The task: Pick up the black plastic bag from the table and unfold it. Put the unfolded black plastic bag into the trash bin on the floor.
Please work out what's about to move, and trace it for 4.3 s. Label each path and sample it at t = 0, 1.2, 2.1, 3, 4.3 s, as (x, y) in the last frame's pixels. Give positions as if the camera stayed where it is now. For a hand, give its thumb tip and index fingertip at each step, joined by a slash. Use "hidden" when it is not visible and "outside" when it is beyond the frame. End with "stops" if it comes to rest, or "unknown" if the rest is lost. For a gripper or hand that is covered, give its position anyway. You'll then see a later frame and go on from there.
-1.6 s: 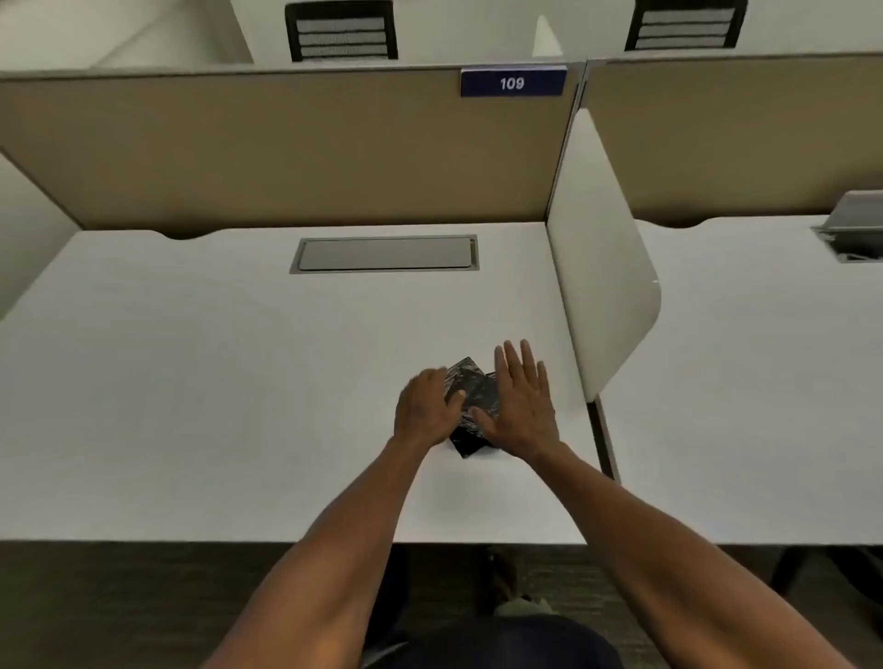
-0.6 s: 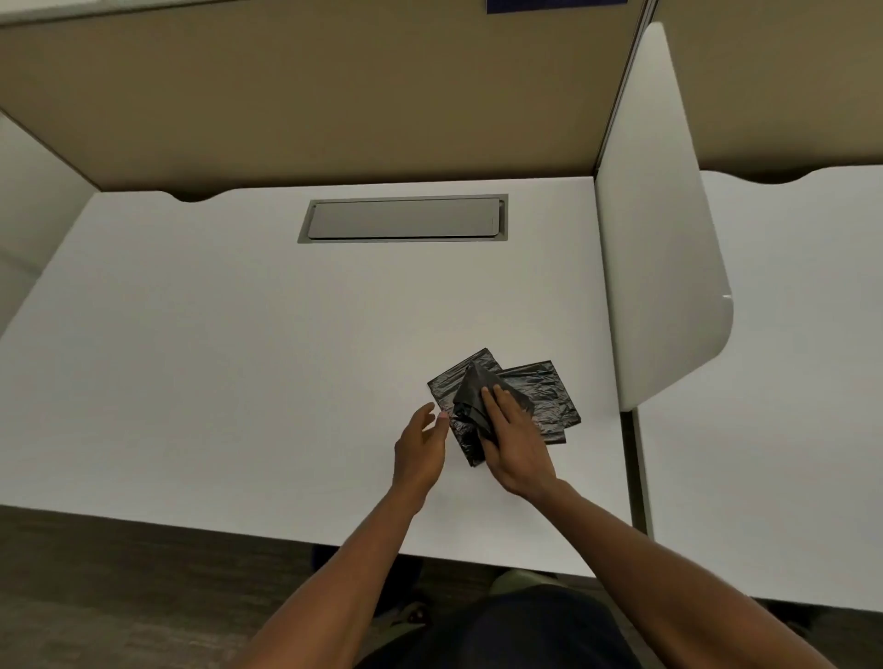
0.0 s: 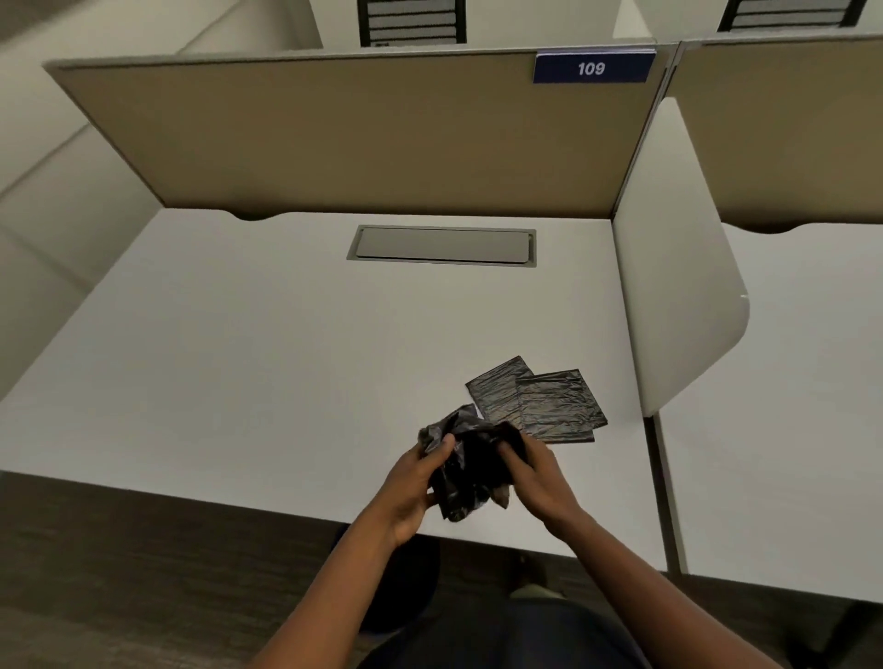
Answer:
black plastic bag: (469, 461) (382, 641) outside outside outside
left hand: (458, 432)/(463, 429) (285, 615)/(341, 613) outside outside outside
right hand: (499, 439)/(480, 440) (411, 618)/(361, 611) outside outside outside

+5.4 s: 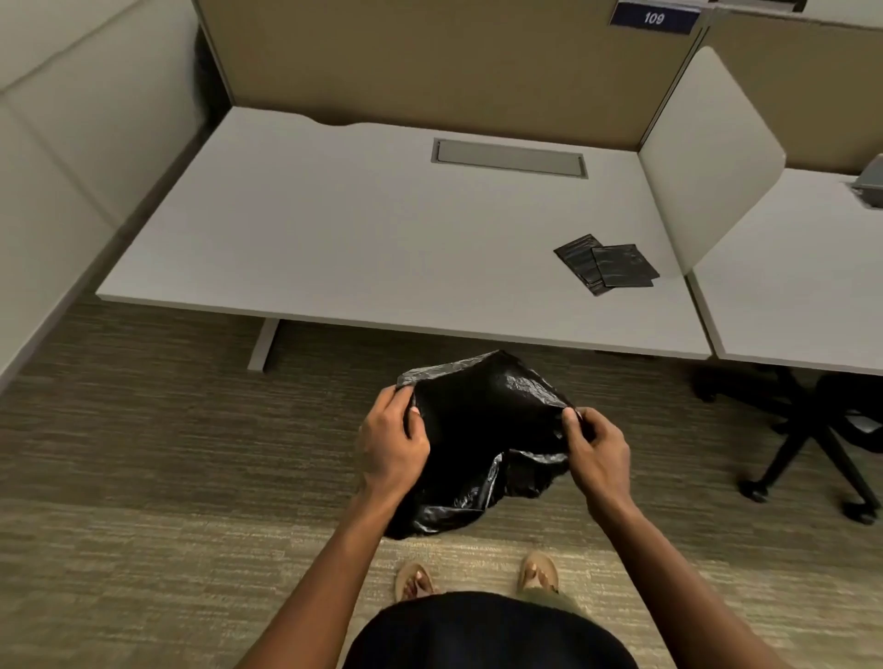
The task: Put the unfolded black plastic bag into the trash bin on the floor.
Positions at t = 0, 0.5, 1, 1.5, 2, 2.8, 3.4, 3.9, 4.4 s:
black plastic bag: (480, 441) (482, 448) (495, 384) (507, 406) (496, 395) (457, 426) (444, 388) (448, 400) (450, 415)
left hand: (414, 408)/(412, 383) (430, 411)/(424, 378) (456, 382)/(444, 367) (460, 418)/(444, 393) (442, 384)/(434, 366) (420, 437)/(412, 413) (410, 386)/(401, 373) (416, 400)/(413, 399) (413, 400)/(411, 390)
right hand: (568, 411)/(557, 425) (556, 399)/(546, 413) (559, 373)/(552, 373) (556, 378)/(551, 387) (540, 362)/(537, 360) (496, 409)/(496, 417) (480, 362)/(481, 366) (483, 385)/(486, 381) (496, 395)/(483, 381)

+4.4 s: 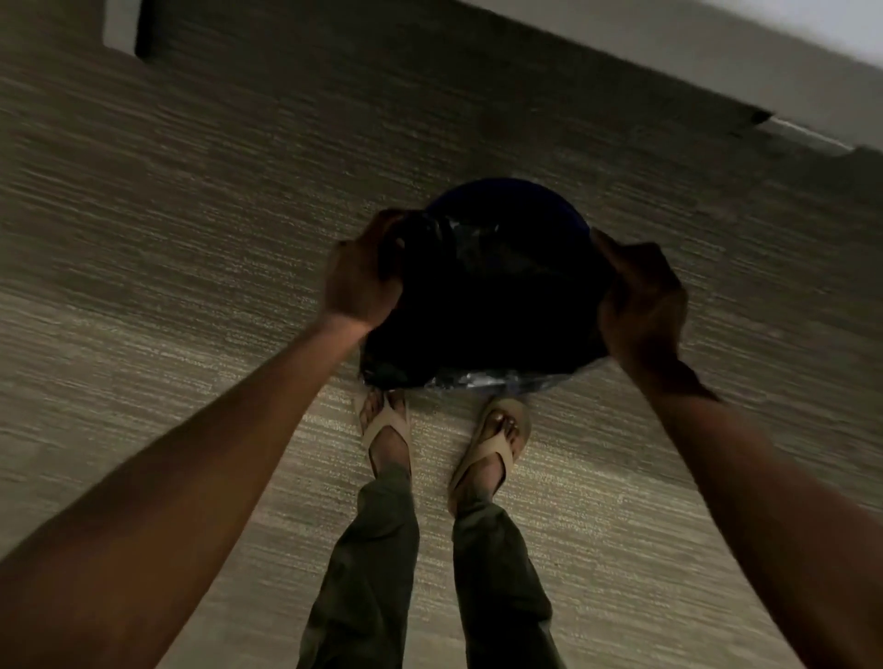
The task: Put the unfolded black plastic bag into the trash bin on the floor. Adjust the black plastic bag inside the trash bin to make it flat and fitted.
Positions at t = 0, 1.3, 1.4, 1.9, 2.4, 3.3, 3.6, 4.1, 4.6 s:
black plastic bag: (490, 303) (498, 267) (499, 264) (512, 272) (495, 286) (503, 289) (497, 282) (503, 281) (499, 290)
left hand: (406, 244)/(409, 212) (408, 223)/(416, 233) (411, 220)/(424, 229) (431, 312)/(437, 286) (408, 395)/(421, 378) (406, 320)/(404, 287) (469, 350)/(476, 320) (485, 316)/(473, 309) (506, 198)/(497, 166)
right hand: (626, 280)/(607, 230) (599, 231)/(607, 222) (619, 216)/(632, 215) (571, 322)/(577, 307) (574, 396)/(563, 375) (623, 290)/(625, 277) (600, 251)/(596, 251) (626, 223)/(618, 223) (563, 208)/(575, 201)

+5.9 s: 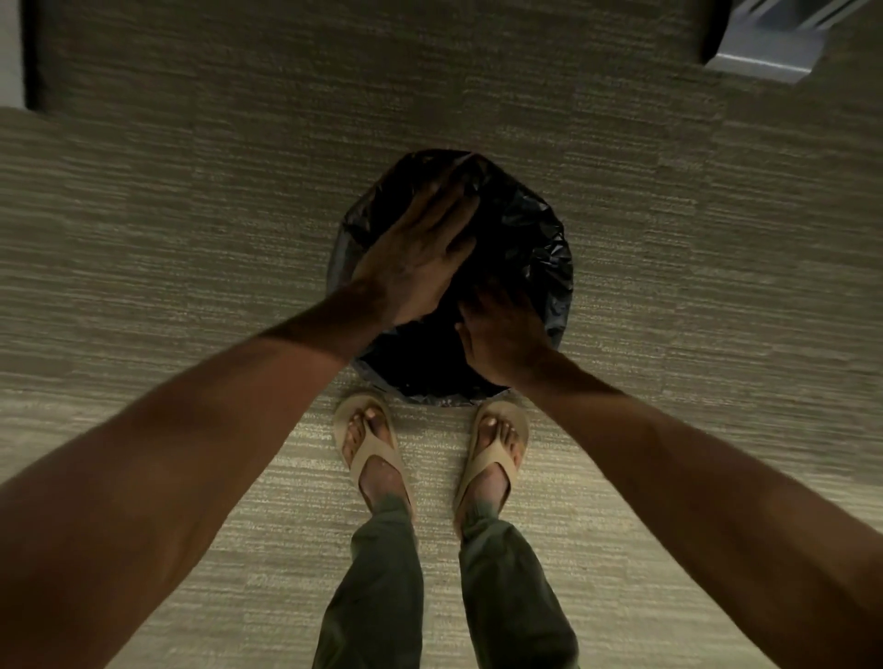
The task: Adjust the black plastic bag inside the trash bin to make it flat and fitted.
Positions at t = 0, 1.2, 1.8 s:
black plastic bag: (455, 279) (428, 269) (122, 167)
round blue trash bin: (455, 279) (422, 270) (114, 169)
left hand: (450, 274)/(466, 235) (324, 327)/(326, 320) (74, 265)/(78, 260)
right hand: (456, 328)/(460, 286) (524, 321)/(522, 295) (233, 160)/(230, 152)

